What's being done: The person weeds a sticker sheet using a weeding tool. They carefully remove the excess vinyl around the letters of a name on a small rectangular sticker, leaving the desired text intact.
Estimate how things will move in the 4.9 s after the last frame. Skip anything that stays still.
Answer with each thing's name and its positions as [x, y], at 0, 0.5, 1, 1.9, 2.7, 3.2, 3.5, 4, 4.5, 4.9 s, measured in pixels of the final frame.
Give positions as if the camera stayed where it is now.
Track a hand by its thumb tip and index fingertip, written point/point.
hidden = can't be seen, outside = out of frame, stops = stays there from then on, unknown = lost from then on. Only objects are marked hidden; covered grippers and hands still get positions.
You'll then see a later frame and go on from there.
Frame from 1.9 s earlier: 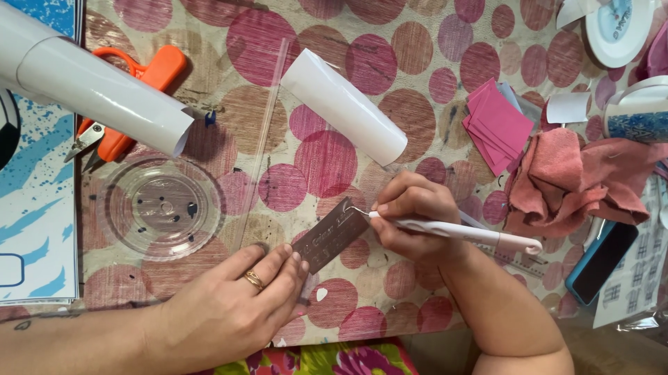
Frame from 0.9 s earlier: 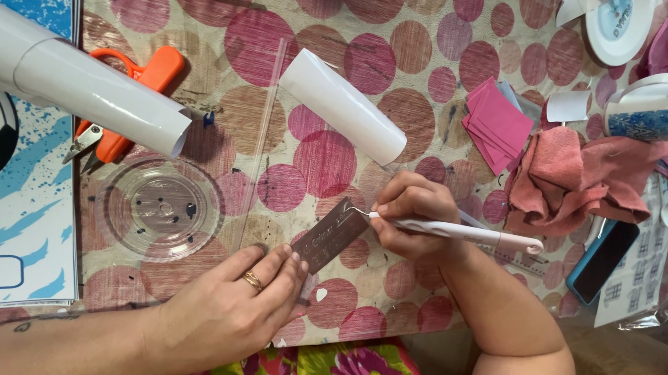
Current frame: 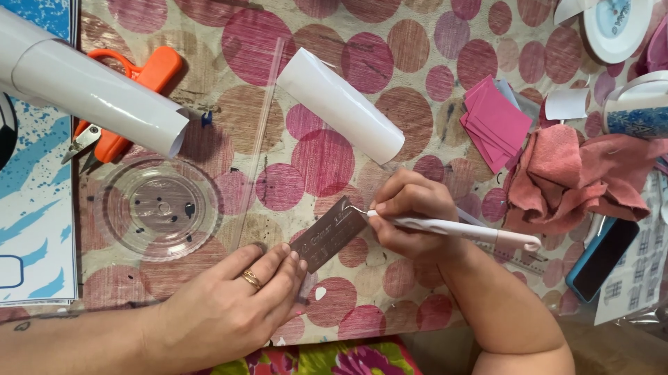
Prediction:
white and pink weeding tool: [450, 227] [450, 227] [453, 223] [416, 176] [361, 168] stops
small rectangular dark vinyl sticker: [328, 234] [328, 235] [328, 235] [327, 237] [318, 257] [318, 262] [338, 267] [361, 265] [357, 284] [357, 293]
left hand: [304, 308]/[305, 268] [305, 311]/[305, 268] [305, 311]/[305, 267] [304, 310]/[305, 268] [308, 326]/[295, 292] [303, 322]/[292, 295] [354, 271]/[355, 239] [354, 251]/[370, 235] [357, 260]/[377, 246] [355, 261]/[376, 247]
right hand: [370, 218]/[384, 215] [371, 218]/[385, 217] [374, 217]/[388, 216] [395, 209]/[410, 183] [343, 256]/[348, 223] [344, 260]/[345, 222] [361, 259]/[354, 239] [386, 247]/[390, 243] [379, 256]/[386, 256] [381, 263]/[383, 269]

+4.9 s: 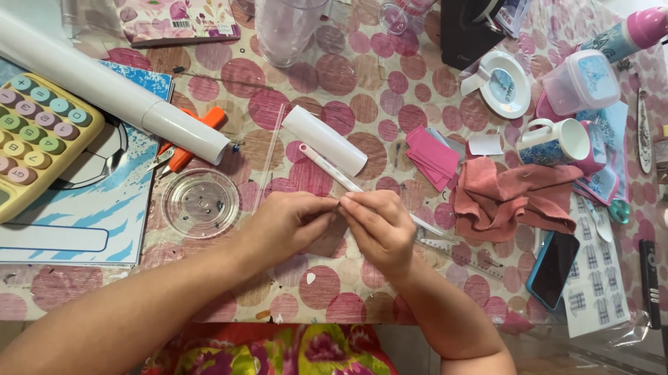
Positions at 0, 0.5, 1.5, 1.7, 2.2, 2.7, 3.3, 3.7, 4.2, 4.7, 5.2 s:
small rectangular dark vinyl sticker: [330, 234] [330, 236] [326, 236] [309, 241] [310, 237] [310, 232] [311, 228] stops
left hand: [329, 219]/[343, 209] [331, 218]/[345, 207] [325, 206]/[331, 217] [317, 209]/[310, 214] [296, 220]/[322, 193] [295, 230]/[308, 220] [298, 229]/[305, 218] [296, 229]/[311, 214] [295, 228]/[308, 215] [295, 234]/[308, 217] [296, 233]/[308, 219]
right hand: [342, 205]/[342, 204] [345, 211]/[339, 206] [330, 217]/[327, 216] [320, 218]/[318, 216] [320, 224]/[315, 223] [324, 215]/[321, 207] [327, 217]/[321, 213] [328, 217]/[319, 212] [327, 217]/[318, 213] [324, 223]/[316, 216] [324, 225]/[317, 218]

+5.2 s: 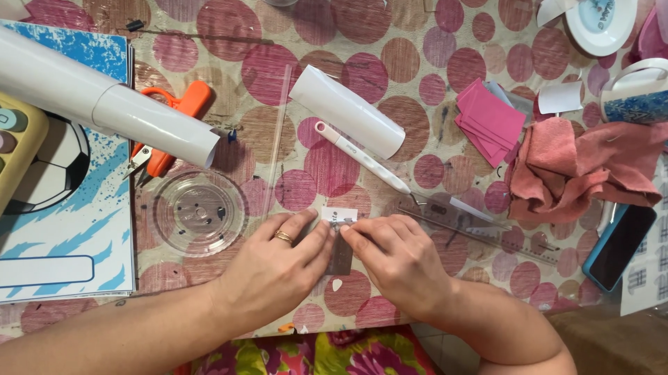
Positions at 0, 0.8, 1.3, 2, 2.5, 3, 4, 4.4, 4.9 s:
white and pink weeding tool: [366, 160] [366, 160] [371, 153] [419, 171] [413, 174] stops
right hand: [354, 239]/[344, 231] [356, 243]/[348, 234] [372, 189]/[370, 174] [379, 190]/[390, 181] [358, 201]/[371, 188] stops

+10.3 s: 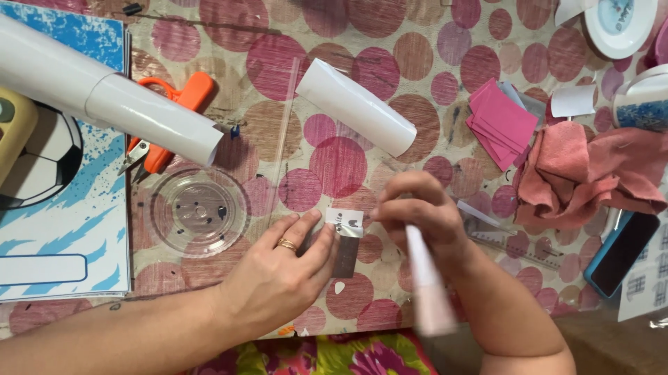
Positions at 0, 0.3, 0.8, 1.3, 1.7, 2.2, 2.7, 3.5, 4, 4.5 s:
white and pink weeding tool: [421, 260] [401, 270] [383, 261] [372, 266] [467, 262] [437, 217] stops
right hand: [382, 225]/[375, 214] [379, 231]/[359, 219] [356, 223]/[336, 218] [351, 228]/[335, 221] [402, 217]/[397, 203] [366, 220]/[374, 210] [361, 219]/[376, 218] stops

